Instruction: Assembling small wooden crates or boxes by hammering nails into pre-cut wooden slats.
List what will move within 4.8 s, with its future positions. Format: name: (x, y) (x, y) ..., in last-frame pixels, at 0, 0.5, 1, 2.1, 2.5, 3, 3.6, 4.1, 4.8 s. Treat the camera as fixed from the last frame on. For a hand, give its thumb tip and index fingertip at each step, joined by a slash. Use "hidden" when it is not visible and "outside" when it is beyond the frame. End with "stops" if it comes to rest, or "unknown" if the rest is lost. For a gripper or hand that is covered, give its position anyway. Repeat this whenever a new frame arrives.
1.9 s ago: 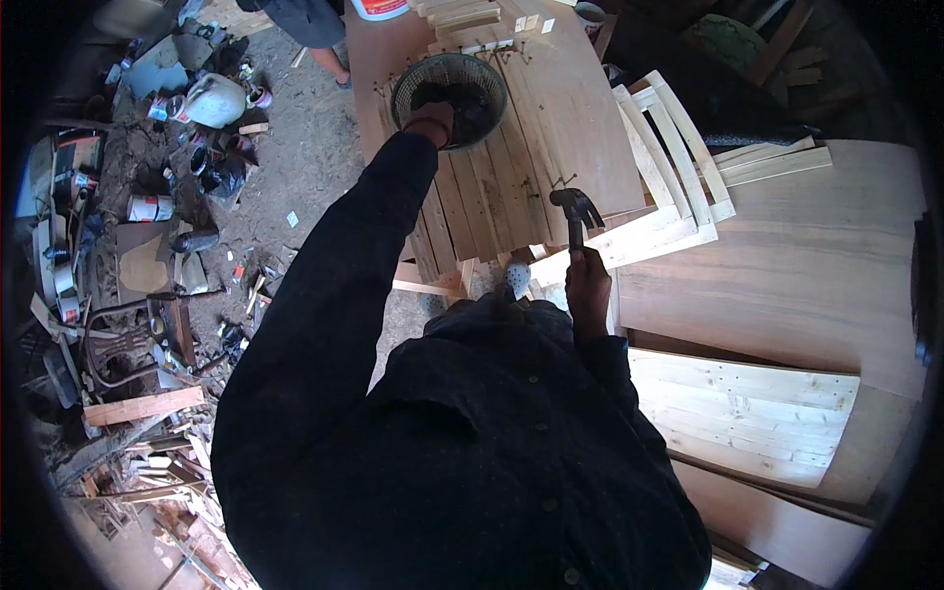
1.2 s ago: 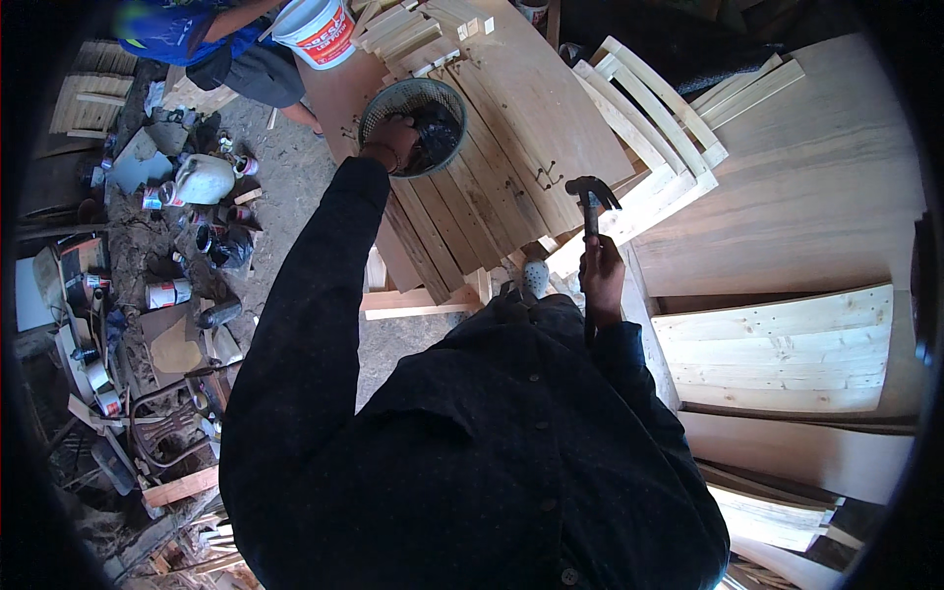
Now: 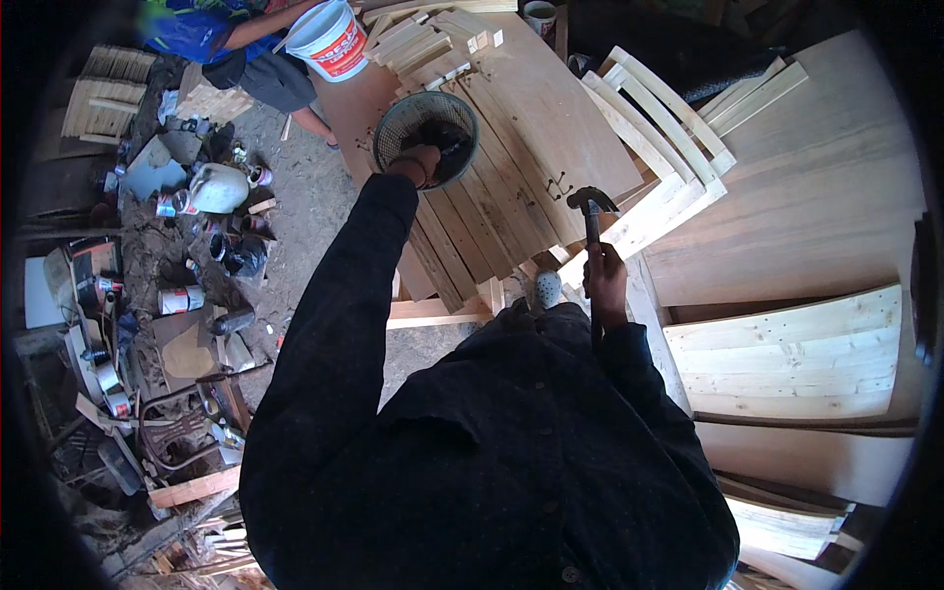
claw hammer: (593, 232) (628, 239) (640, 244) (638, 239) (628, 234) (614, 235) (581, 233) (578, 232) (548, 219)
metal nail: hidden hidden hidden hidden (494, 202) (507, 196) (509, 191) (517, 191) (527, 196)
left hand: (437, 178)/(430, 164) (423, 167)/(423, 150) (426, 164)/(423, 159) (424, 191)/(424, 195) (505, 203)/(503, 200) (508, 196)/(504, 190) (512, 194)/(508, 189) stops
right hand: (595, 244)/(585, 251) (629, 253)/(615, 255) (643, 252)/(626, 254) (641, 247)/(624, 249) (633, 243)/(618, 247) (618, 243)/(605, 251) (583, 243)/(576, 252) (578, 243)/(573, 251) (550, 235)/(555, 227)

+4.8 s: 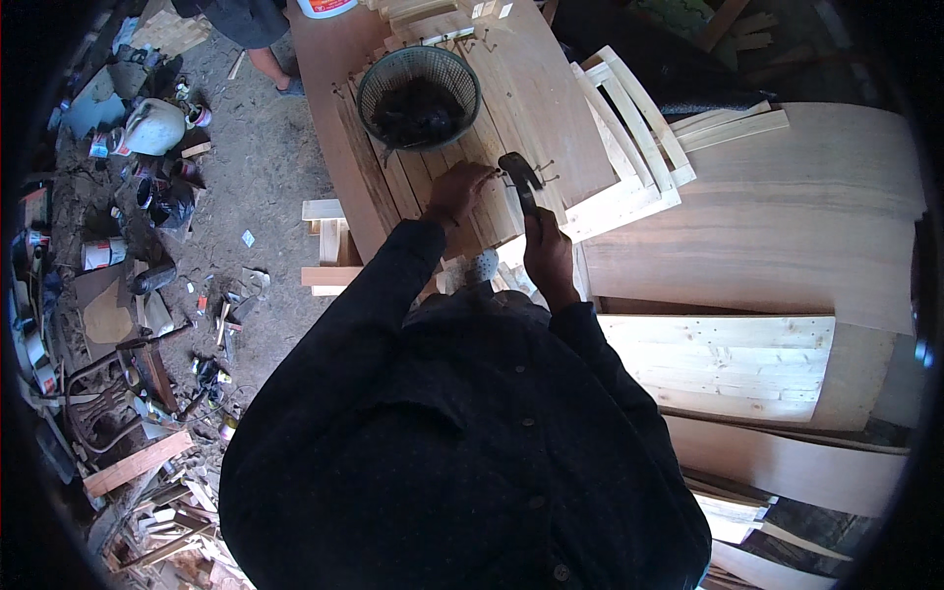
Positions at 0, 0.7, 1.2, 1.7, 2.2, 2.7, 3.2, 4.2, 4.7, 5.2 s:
claw hammer: (529, 204) (535, 194) (528, 197) (575, 237) (567, 241) (556, 236) (554, 236) (549, 237) (544, 238) (540, 230)
left hand: (487, 175)/(492, 166) (454, 271)/(463, 269) (439, 307)/(440, 303) (495, 182)/(490, 176) (489, 178)/(486, 173) (488, 178)/(489, 174) (493, 179)/(492, 172) stops
right hand: (530, 220)/(535, 213) (536, 209)/(539, 204) (532, 213)/(533, 211) (576, 250)/(564, 255) (568, 253)/(559, 259) (557, 248)/(549, 255) (556, 249)/(548, 255) (551, 248)/(544, 253) (546, 251)/(540, 257) (542, 245)/(543, 240)

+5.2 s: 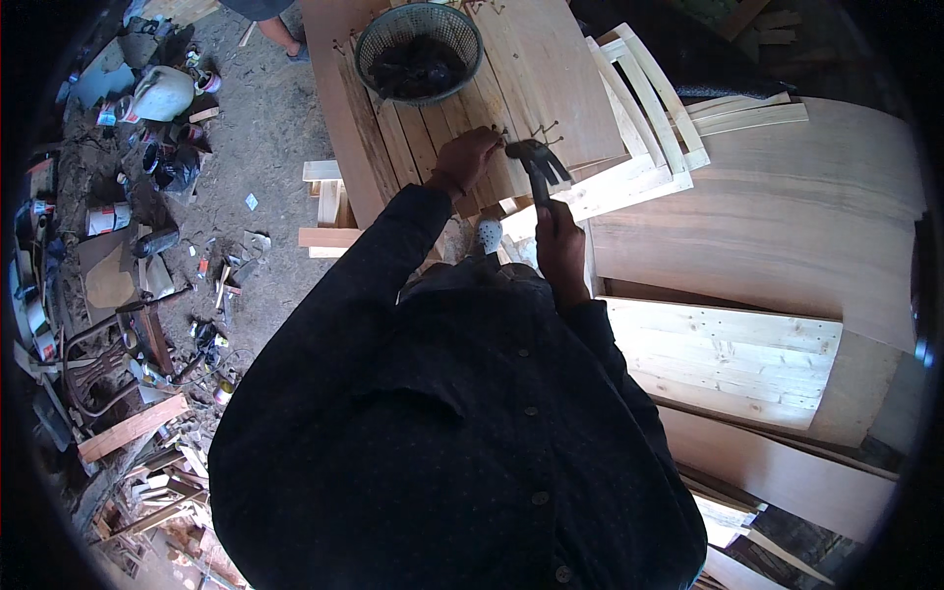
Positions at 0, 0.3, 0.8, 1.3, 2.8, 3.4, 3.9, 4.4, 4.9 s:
claw hammer: (540, 193) (531, 173) (531, 177) (556, 201) (551, 208) (544, 201) (537, 202) (550, 199) (556, 203)
metal nail: hidden hidden hidden hidden hidden hidden (408, 73) (450, 164) (459, 156)
left hand: (500, 145)/(498, 139) (499, 147)/(501, 140) (496, 150)/(498, 144) (460, 102)/(466, 90) (417, 60)/(407, 55) (414, 65)/(399, 74) (383, 79)/(381, 78) (456, 173)/(452, 166) (466, 167)/(460, 158)
right hand: (542, 209)/(543, 204) (529, 193)/(537, 185) (535, 195)/(541, 188) (555, 218)/(557, 210) (555, 222)/(555, 218) (548, 218)/(547, 216) (539, 216)/(537, 214) (552, 213)/(547, 213) (558, 215)/(553, 219)

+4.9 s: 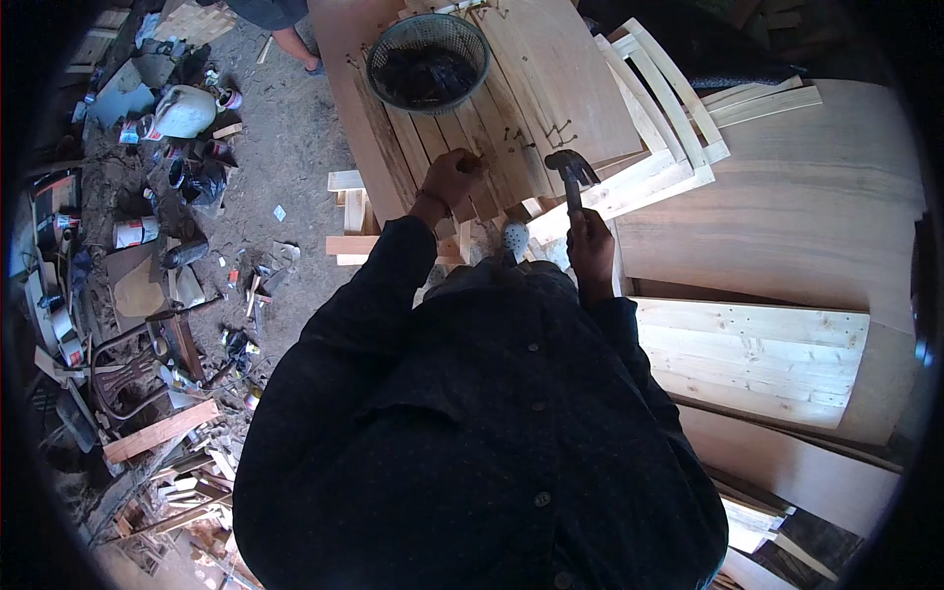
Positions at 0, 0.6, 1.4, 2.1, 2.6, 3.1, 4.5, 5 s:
claw hammer: (574, 201) (576, 206) (566, 200) (520, 172) (536, 165) (554, 183) (559, 193) (541, 192)
metal nail: (476, 159) (463, 134) (471, 132) (481, 135) stops
metal nail: hidden hidden hidden hidden hidden (465, 165) (476, 158) (490, 157)
left hand: (483, 170)/(478, 162) (470, 142)/(467, 138) (477, 134)/(467, 128) (488, 143)/(483, 135) (458, 148)/(457, 143) (473, 162)/(475, 157) (479, 157)/(483, 154) (492, 160)/(491, 155)
right hand: (576, 213)/(572, 217) (576, 217)/(573, 220) (569, 214)/(567, 217) (526, 183)/(530, 180) (537, 185)/(541, 182) (556, 198)/(551, 201) (560, 208)/(556, 209) (542, 209)/(545, 204)

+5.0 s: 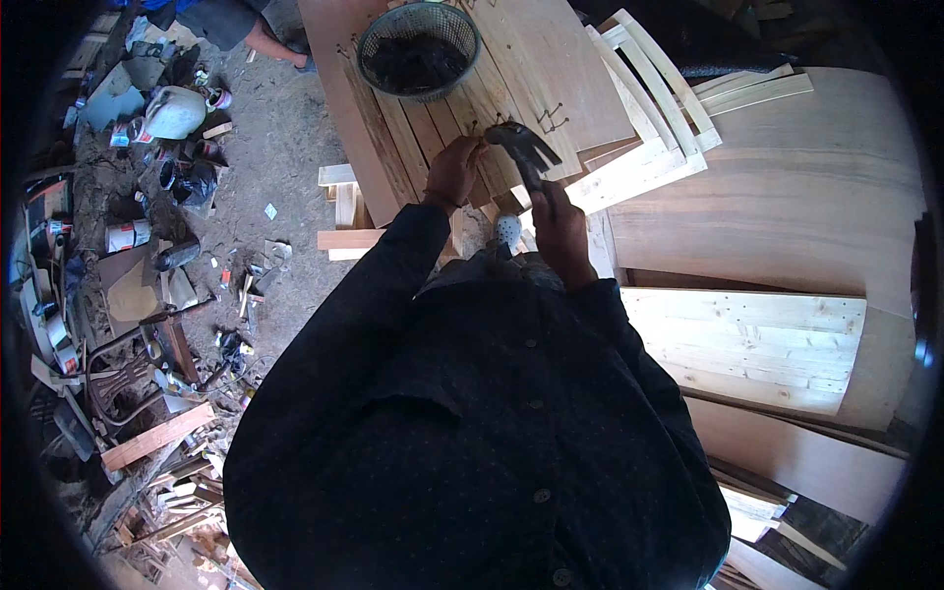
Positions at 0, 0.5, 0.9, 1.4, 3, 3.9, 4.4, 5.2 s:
claw hammer: (533, 177) (522, 168) (538, 169) (532, 144) (591, 201) (583, 204) (577, 201) (556, 201)
bunch of metal nails: hidden hidden hidden hidden hidden hidden (421, 68) (430, 122)
left hand: (482, 148)/(481, 143) (483, 152)/(483, 145) (486, 150)/(485, 144) (479, 153)/(483, 143) (410, 77)/(406, 66) (413, 59)/(411, 61) (402, 80)/(400, 87) (427, 134)/(430, 123)
right hand: (534, 194)/(538, 190) (528, 185)/(533, 181) (539, 189)/(543, 184) (530, 162)/(533, 157) (594, 217)/(587, 216) (586, 216)/(580, 218) (579, 216)/(574, 218) (557, 217)/(555, 219)

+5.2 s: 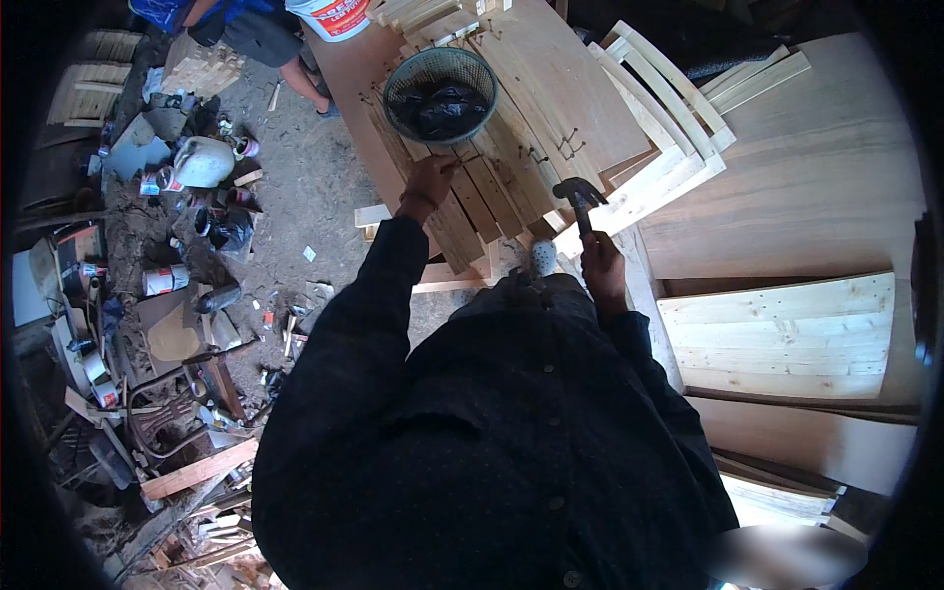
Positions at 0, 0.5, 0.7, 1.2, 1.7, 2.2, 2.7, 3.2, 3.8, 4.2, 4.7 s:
claw hammer: (584, 223) (575, 233) (554, 229) (556, 227) (562, 230) (564, 232) (565, 231) (559, 225) (558, 226) (554, 226) (547, 201)
metal nail: hidden hidden hidden (429, 155) (475, 200) (480, 176) (481, 175) (487, 173) (487, 176) (487, 174) (494, 172)
left hand: (456, 170)/(457, 160) (450, 162)/(450, 152) (452, 161)/(446, 153) (434, 153)/(430, 152) (472, 204)/(478, 201) (487, 176)/(484, 172) (488, 175)/(485, 168) (491, 175)/(487, 169) (487, 178)/(486, 170) (488, 178)/(485, 169) (491, 182)/(493, 172)
right hand: (587, 238)/(585, 240) (576, 243)/(576, 246) (561, 241)/(563, 243) (560, 238)/(562, 241) (566, 240)/(567, 244) (569, 241)/(570, 244) (569, 241)/(571, 243) (564, 234)/(565, 237) (561, 235)/(563, 236) (558, 236)/(560, 237) (548, 217)/(549, 209)

